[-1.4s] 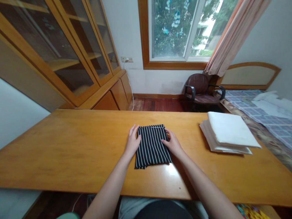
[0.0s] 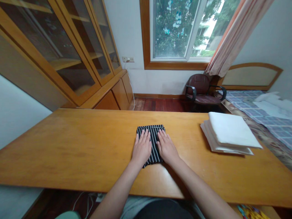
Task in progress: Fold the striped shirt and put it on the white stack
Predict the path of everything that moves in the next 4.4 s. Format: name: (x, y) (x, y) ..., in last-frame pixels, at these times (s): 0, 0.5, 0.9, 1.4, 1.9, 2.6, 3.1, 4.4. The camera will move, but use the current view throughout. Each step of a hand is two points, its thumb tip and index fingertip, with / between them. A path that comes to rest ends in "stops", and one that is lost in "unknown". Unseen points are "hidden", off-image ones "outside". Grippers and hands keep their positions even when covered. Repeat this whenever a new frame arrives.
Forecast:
black and white striped shirt: (152, 146) (152, 146) (152, 146) (153, 145) (155, 144) (159, 145) (159, 145) (169, 144)
left hand: (150, 141)/(150, 133) (147, 142)/(145, 133) (142, 139)/(138, 131) (144, 138)/(135, 130) (148, 139)/(138, 126) (150, 141)/(147, 129) (152, 141)/(148, 129) (159, 144)/(155, 131)
right hand: (158, 142)/(157, 133) (157, 151)/(158, 138) (165, 147)/(166, 137) (165, 148)/(165, 138) (164, 147)/(165, 138) (173, 135)/(164, 139) (169, 139)/(167, 136) (177, 138)/(180, 126)

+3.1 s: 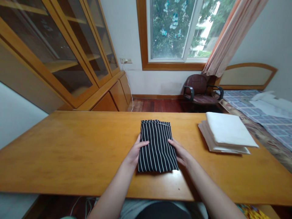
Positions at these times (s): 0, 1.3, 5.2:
black and white striped shirt: (157, 146) (167, 146) (230, 125)
left hand: (149, 143)/(146, 131) (157, 145)/(153, 132) (154, 143)/(154, 137)
right hand: (167, 140)/(165, 137) (175, 138)/(178, 127) (244, 119)/(252, 112)

